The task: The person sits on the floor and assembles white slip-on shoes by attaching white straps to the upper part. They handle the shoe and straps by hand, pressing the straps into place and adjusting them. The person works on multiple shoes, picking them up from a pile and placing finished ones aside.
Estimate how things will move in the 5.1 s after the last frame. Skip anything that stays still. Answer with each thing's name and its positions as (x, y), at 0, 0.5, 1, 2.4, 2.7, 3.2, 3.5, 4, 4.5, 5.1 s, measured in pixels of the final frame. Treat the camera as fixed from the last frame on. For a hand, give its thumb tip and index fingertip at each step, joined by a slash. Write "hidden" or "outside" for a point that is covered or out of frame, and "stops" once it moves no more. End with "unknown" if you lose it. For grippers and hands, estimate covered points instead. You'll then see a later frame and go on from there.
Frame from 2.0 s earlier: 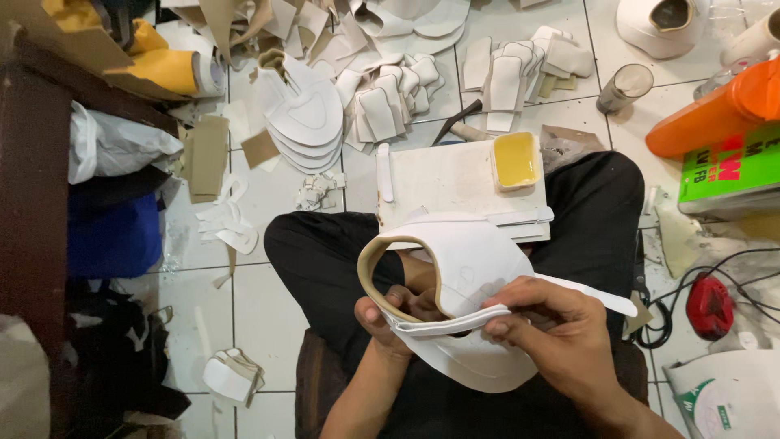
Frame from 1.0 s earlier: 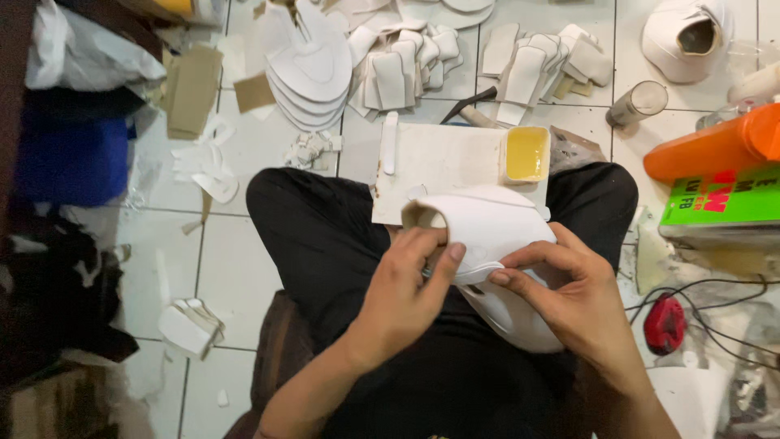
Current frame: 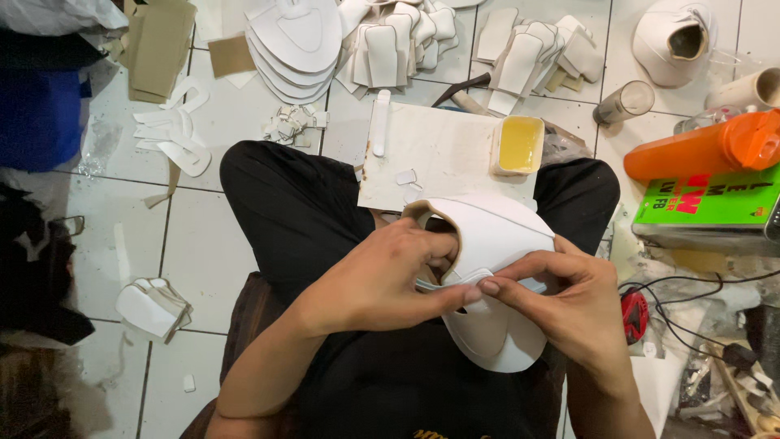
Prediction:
white shoe upper: (494, 268) (490, 272) (485, 252) (457, 265) (453, 253) (449, 256) (435, 271) (399, 225) (404, 201) (382, 291)
white strap: (463, 279) (452, 274) hidden (480, 213) (483, 201) (475, 206) (473, 223) (488, 223) (478, 215) (432, 260)
left hand: (477, 298)/(431, 288) (463, 288)/(421, 285) (467, 274)/(439, 266) (406, 222)/(446, 206) (394, 201)/(430, 189) (400, 211)/(438, 195) (395, 208)/(430, 199) (370, 223)/(395, 205) (445, 265)/(445, 249) (342, 243)/(368, 247)
right hand: (485, 291)/(499, 287) (483, 295)/(536, 268) (476, 268)/(481, 242) (541, 227)/(500, 207) (529, 219)/(491, 194) (534, 216)/(489, 199) (512, 248)/(577, 184) (466, 259)/(471, 252) (460, 257)/(447, 218) (443, 315)/(451, 276)

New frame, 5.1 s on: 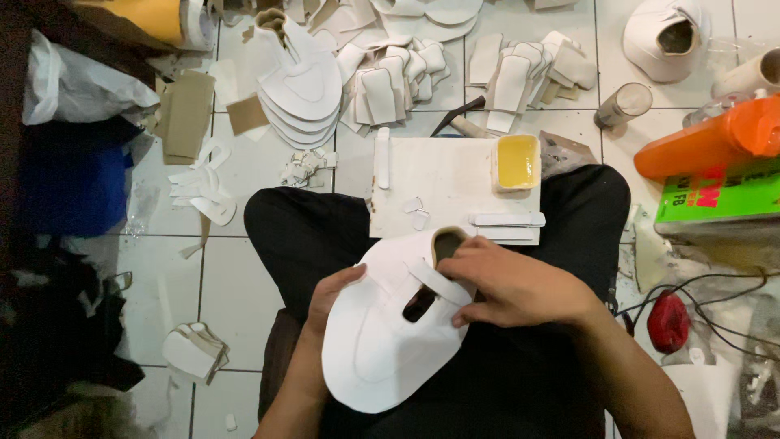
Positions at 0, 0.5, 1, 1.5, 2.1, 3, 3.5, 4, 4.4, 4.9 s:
white shoe upper: (396, 317) (410, 274) (381, 272) (311, 307) (316, 282) (399, 289) (411, 297) stops
white strap: (383, 157) (383, 157) (383, 157) (383, 157) (371, 158) (439, 298) (451, 314) (416, 317) stops
white strap: (440, 283) (459, 255) (365, 259) (289, 261) (299, 237) (414, 245) (444, 275) (444, 286) (449, 289) (449, 290)
left hand: (357, 274)/(382, 275) (411, 289)/(410, 273) (392, 327)/(389, 306) (263, 318)/(285, 277) (276, 284)/(295, 254) (368, 281)/(391, 267) (395, 303)/(412, 306) (397, 313)/(414, 332) (403, 318)/(419, 330) (401, 319)/(419, 330)
right hand: (451, 336)/(455, 297) (433, 281)/(449, 268) (399, 324)/(417, 307) (425, 190)/(428, 183) (374, 160)/(396, 146) (469, 286)/(437, 251) (458, 345)/(466, 315) (432, 338)/(442, 316) stops

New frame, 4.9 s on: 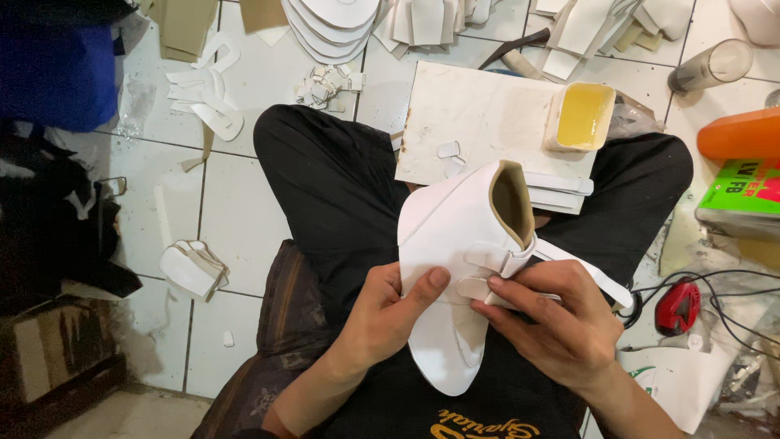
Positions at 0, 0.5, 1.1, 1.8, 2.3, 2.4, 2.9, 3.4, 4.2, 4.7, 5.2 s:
white shoe upper: (457, 262) (470, 246) (469, 251) (475, 255) (470, 261) (469, 262) (459, 254) (472, 259) (477, 271) (479, 260) (479, 258)
white strap: (483, 290) (512, 267) (514, 277) (536, 276) (529, 277) (527, 277) (516, 273) (520, 248) (513, 260) (519, 252) (495, 252)
white strap: (502, 259) (510, 222) (513, 231) (515, 226) (508, 227) (507, 228) (497, 227) (487, 205) (470, 212) (456, 202) (455, 214)
left hand: (444, 282)/(457, 295) (468, 276)/(470, 254) (473, 280)/(474, 261) (476, 269)/(477, 253) (471, 271)/(472, 253) (470, 270)/(471, 254) (473, 264)/(470, 236) (431, 237)/(449, 192) (407, 239)/(461, 226) (406, 231)/(443, 210) (401, 241)/(446, 220)
right hand: (482, 305)/(499, 286) (491, 278)/(505, 254) (494, 287)/(511, 263) (514, 292)/(532, 277) (513, 296)/(526, 278) (510, 296)/(524, 278) (506, 302)/(514, 273) (548, 259)/(545, 239) (545, 258)/(549, 241) (549, 247)/(553, 233) (531, 237)/(530, 238)

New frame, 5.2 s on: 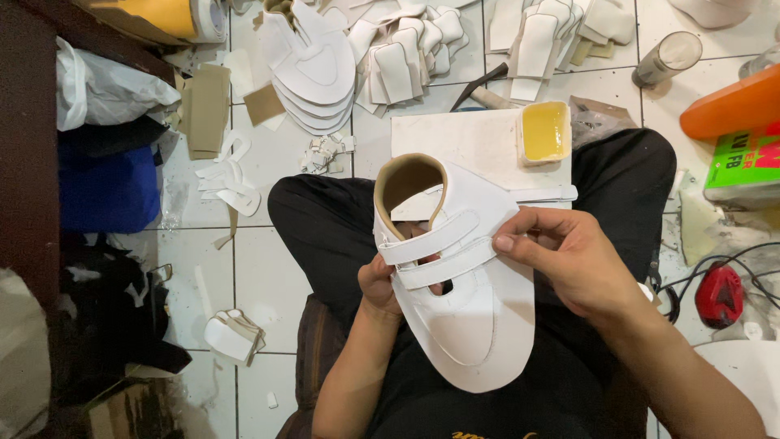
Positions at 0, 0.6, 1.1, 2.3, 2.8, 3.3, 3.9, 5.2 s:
white shoe upper: (458, 276) (490, 257) (504, 299) (468, 279) (471, 279) (472, 276) (482, 247) (461, 239)
white strap: (448, 266) (515, 298) (530, 311) (472, 315) (470, 325) (481, 310) (492, 295) (462, 286)
white strap: (429, 240) (470, 288) (516, 341) (484, 347) (483, 355) (487, 347) (495, 325) (468, 313)
left hand: (389, 273)/(426, 248) (391, 266)/(408, 188) (496, 300)/(506, 289) (453, 297)/(470, 319) (454, 305)/(472, 326) (468, 322)/(477, 307) (431, 276)/(451, 277) (428, 256)/(435, 238)
right hand: (496, 248)/(498, 249) (532, 308)/(539, 304) (518, 295)/(519, 289) (487, 340)/(481, 322) (488, 347)/(481, 332) (499, 341)/(474, 319) (527, 273)/(516, 226) (503, 266)/(487, 246)

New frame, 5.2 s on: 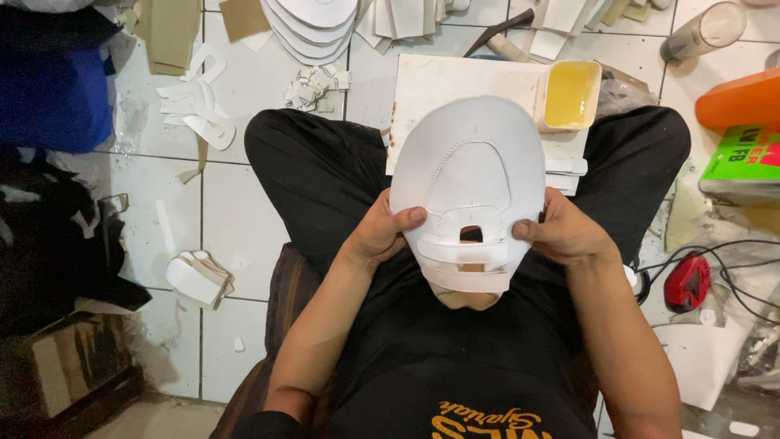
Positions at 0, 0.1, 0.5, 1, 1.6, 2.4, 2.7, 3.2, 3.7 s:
white shoe upper: (469, 201) (470, 201) (478, 202) (475, 204) (476, 197) (473, 207) (481, 199) (490, 192) (478, 138)
white strap: (463, 252) (464, 252) (472, 256) (459, 256) (480, 245) (498, 252) (504, 230) (496, 163) (529, 167)
white strap: (466, 280) (468, 280) (473, 284) (457, 282) (480, 275) (516, 279) (527, 256) (529, 178) (563, 176)
left hand: (432, 217)/(441, 198) (434, 216)/(443, 196) (441, 219)/(446, 208) (430, 211)/(441, 196) (454, 256)/(463, 202) (472, 243)/(455, 229) (453, 210)/(466, 204) (479, 229)/(491, 181) (514, 236)/(513, 199)
right hand: (508, 235)/(494, 212) (510, 235)/(495, 213) (516, 240)/(505, 215) (512, 254)/(500, 212) (518, 247)/(503, 209) (530, 241)/(505, 207) (537, 210)/(501, 180) (608, 254)/(570, 220) (532, 217)/(538, 224)

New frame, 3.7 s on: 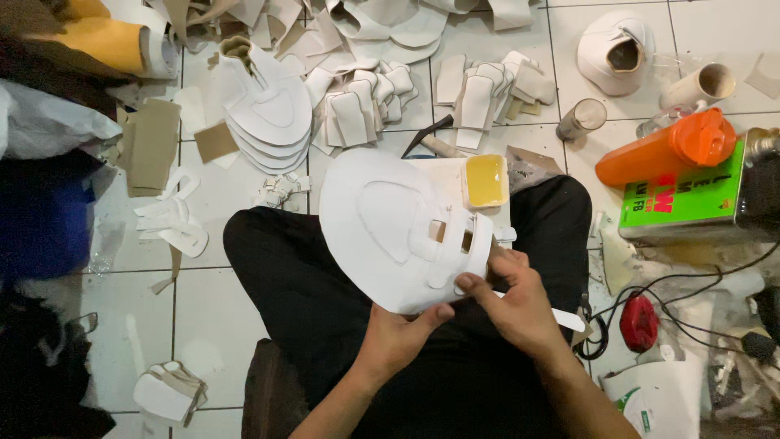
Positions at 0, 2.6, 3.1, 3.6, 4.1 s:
white shoe upper: (402, 232) (631, 24) outside (624, 33) (624, 33)
right hand: (463, 286)/(471, 291) (622, 54)/(637, 48) (638, 16)/outside (614, 258)/(618, 251) (591, 313)/(590, 306)

